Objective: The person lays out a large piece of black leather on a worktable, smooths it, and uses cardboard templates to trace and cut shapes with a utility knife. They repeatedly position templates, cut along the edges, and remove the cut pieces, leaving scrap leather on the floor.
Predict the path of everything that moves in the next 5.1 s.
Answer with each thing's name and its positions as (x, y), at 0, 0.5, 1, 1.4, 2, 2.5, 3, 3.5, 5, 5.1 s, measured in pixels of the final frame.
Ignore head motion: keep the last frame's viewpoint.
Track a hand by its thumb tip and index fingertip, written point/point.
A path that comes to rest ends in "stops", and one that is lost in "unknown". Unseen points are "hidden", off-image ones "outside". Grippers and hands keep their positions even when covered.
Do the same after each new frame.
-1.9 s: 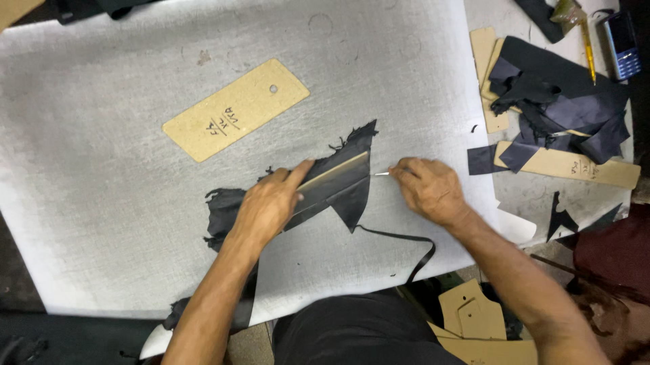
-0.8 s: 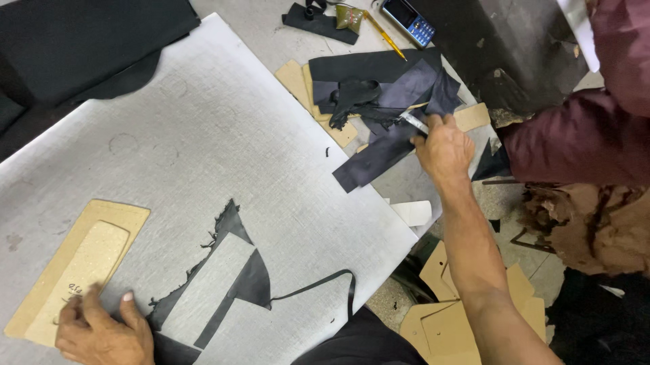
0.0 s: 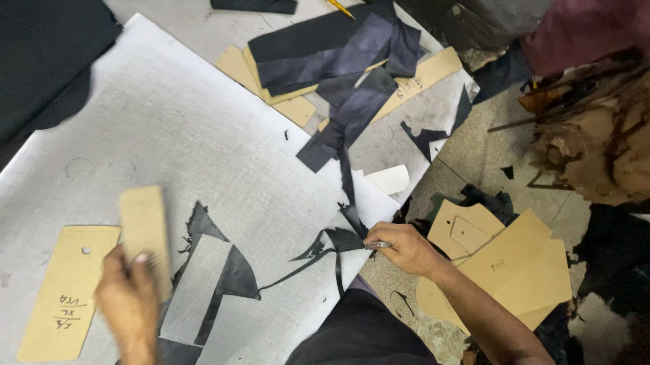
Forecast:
slim metal utility knife: (377, 244) (400, 273) (336, 257) (148, 332) (339, 265) (410, 276) (292, 185) (306, 174) (307, 180) (309, 178)
large ragged black leather hide: (179, 353) (179, 353) outside outside outside outside outside (192, 354) outside outside
short narrow cardboard template: (145, 241) (320, 106) stops
stringy black leather scrap: (343, 228) (390, 275) hidden hidden hidden hidden hidden hidden hidden hidden
thin black leather trimming: (323, 255) (323, 255) (297, 285) hidden hidden hidden hidden hidden hidden hidden
left hand: (140, 257)/(129, 251) (263, 203)/(258, 190) outside outside outside outside outside (179, 363)/outside (335, 256)/(306, 212) (314, 271)/(280, 232)
right hand: (372, 249)/(366, 243) (401, 281)/(399, 282) (336, 268)/(333, 258) (159, 341)/(132, 316) (341, 277)/(350, 268) (391, 286)/(397, 282) (288, 194)/(293, 167) (299, 190)/(311, 175) (295, 192)/(301, 195) (298, 190)/(306, 195)

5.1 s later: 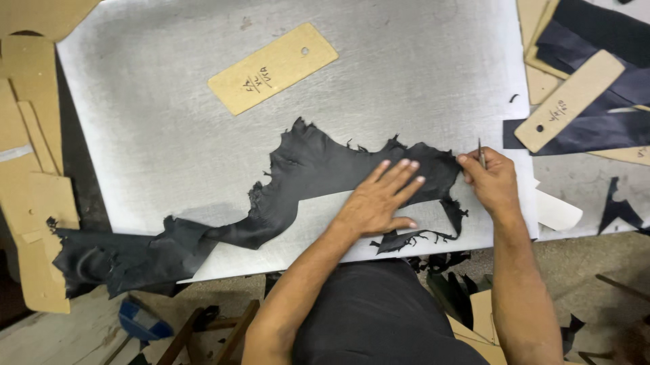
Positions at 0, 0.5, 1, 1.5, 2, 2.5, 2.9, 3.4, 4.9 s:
slim metal utility knife: (481, 155) (486, 151) (455, 152) (470, 153) outside outside outside (496, 149) (338, 169)
large ragged black leather hide: (272, 211) (298, 192) (297, 182) (323, 167) (225, 226) stops
long narrow cardboard template: (628, 155) (628, 155) (628, 155) (628, 155) outside outside outside (366, 171) (355, 173)
left hand: (418, 224)/(419, 173) (306, 190)/(289, 155) (386, 203)/(388, 164) (435, 201)/(437, 158) (430, 205)/(440, 169) (431, 201)/(436, 150) (308, 221)/(286, 183) (268, 209)/(255, 184) (348, 229)/(324, 195)
right hand: (460, 156)/(462, 166) (463, 153)/(465, 159) (445, 151)/(458, 160) (464, 150)/(475, 153) outside outside outside (462, 154)/(467, 147) (363, 181)/(348, 165)

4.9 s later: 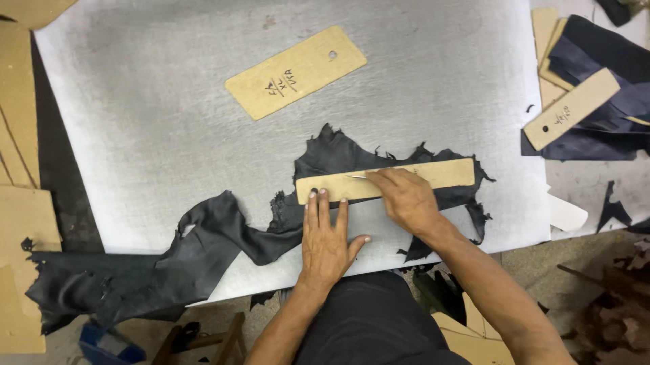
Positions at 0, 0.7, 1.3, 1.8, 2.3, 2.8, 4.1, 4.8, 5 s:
slim metal utility knife: (360, 176) (390, 172) (471, 177) (482, 229) (315, 206) (313, 216) (453, 193) (442, 185) (500, 172)
long narrow cardboard template: (384, 180) (384, 184) (391, 184) (391, 184) (391, 184) (391, 184) (391, 184) (284, 102) (285, 97)
long black leather strip: hidden hidden hidden hidden hidden hidden hidden (357, 189) (397, 174)
left hand: (368, 237)/(342, 203) (355, 228)/(346, 196) (448, 210)/(454, 173) (438, 201)/(453, 179) (349, 181)/(374, 181) (353, 182)/(379, 182) (307, 186)/(362, 181) (289, 176)/(260, 165) (290, 167)/(265, 156)
right hand: (384, 188)/(370, 172) (415, 184)/(399, 170) (471, 188)/(473, 173) (481, 244)/(486, 231) (311, 209)/(315, 201) (310, 216)/(314, 208) (479, 199)/(458, 190) (451, 187)/(457, 185) (499, 177)/(505, 183)

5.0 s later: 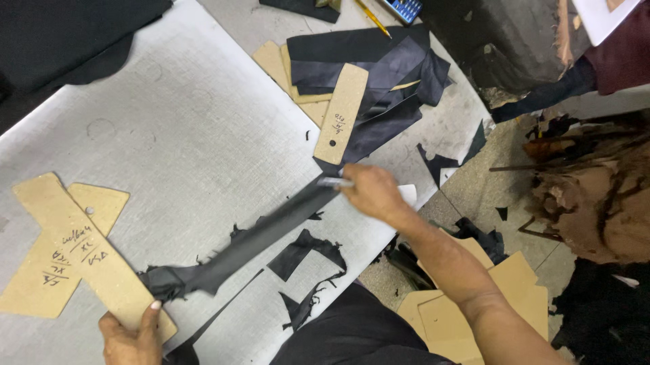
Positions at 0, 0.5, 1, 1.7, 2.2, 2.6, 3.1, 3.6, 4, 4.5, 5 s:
slim metal utility knife: (336, 182) (337, 179) (258, 229) (469, 81) (355, 258) (346, 200) (348, 298) (64, 285) (341, 278) (160, 339) (215, 278)
large ragged black leather hide: (183, 353) (183, 353) (183, 353) (183, 353) (183, 353) (183, 353) (183, 353) outside outside outside outside
long narrow cardboard template: (93, 255) (128, 185) (136, 195) (130, 183) (334, 119) (386, 100) stops
long black leather strip: (269, 228) (324, 188) (332, 178) (434, 78) (426, 81) stops
jagged black leather offcut with tail: (168, 281) (215, 238) (193, 244) (42, 286) (42, 286) (42, 286) (42, 286) (41, 276) (336, 248) (372, 304) (403, 355)
frame-shaped black leather scrap: (310, 269) (310, 269) (310, 269) (310, 269) (310, 269) (335, 262) (331, 297) hidden hidden hidden hidden
tiny black leather scrap: hidden (320, 208) (320, 208) (320, 208) (319, 207) (319, 205) (325, 291) hidden hidden hidden hidden
left hand: (155, 302)/(124, 308) (173, 247)/(136, 234) (238, 233)/(238, 233) (160, 237)/(117, 217) (326, 152)/(318, 130) (343, 282)/(316, 238) outside outside outside outside outside
right hand: (337, 190)/(348, 188) (333, 191)/(337, 170) (256, 234)/(258, 229) (449, 78)/(450, 57) (354, 252)/(343, 242) (341, 203)/(345, 193) (351, 311)/(363, 308) (60, 294)/(64, 271) (347, 290)/(353, 281) (165, 356)/(169, 331) outside

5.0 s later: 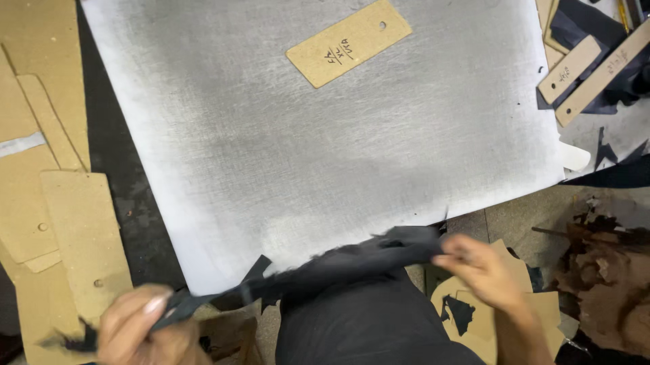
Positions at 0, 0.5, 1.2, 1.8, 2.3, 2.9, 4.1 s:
slim metal utility knife: (403, 145) (474, 121) (471, 167) (483, 151) (514, 159) (408, 184) (405, 168)
large ragged black leather hide: (305, 276) (329, 163) (305, 173) (317, 173) stops
wide blank cardboard template: (86, 245) (86, 245) (86, 245) (86, 245) (86, 245) hidden (75, 218)
left hand: (159, 294)/(157, 289) (309, 93)/(304, 80) (171, 251)/(165, 267) (382, 171)/(351, 137) (489, 196)/(482, 154) (328, 166)/(303, 131) (131, 239)/(47, 239)
right hand: (435, 257)/(442, 260) (467, 114)/(474, 112) (463, 168)/(472, 169) (474, 163)/(487, 165) (499, 169)/(505, 163) (415, 189)/(418, 183) (399, 159)/(405, 160)

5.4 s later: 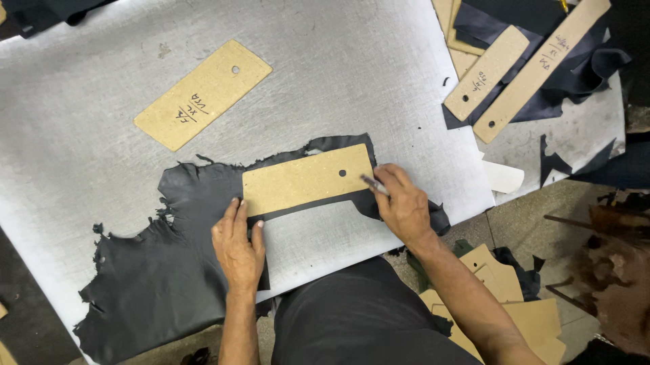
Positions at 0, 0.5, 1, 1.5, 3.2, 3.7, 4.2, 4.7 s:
slim metal utility knife: (375, 185) (380, 190) (382, 179) (350, 194) hidden hidden (275, 336) (317, 251)
tapered black leather piece: hidden hidden hidden hidden (227, 278) (227, 295) (265, 343) (370, 163)
left hand: (260, 225)/(245, 205) (273, 214)/(260, 200) (199, 275)/(195, 259) outside unknown
right hand: (375, 188)/(377, 169) (379, 185)/(377, 179) (378, 175)/(379, 171) (344, 194)/(351, 198) (221, 284)/(220, 274) (227, 298)/(227, 291) (273, 356)/(260, 332) (326, 237)/(307, 228)

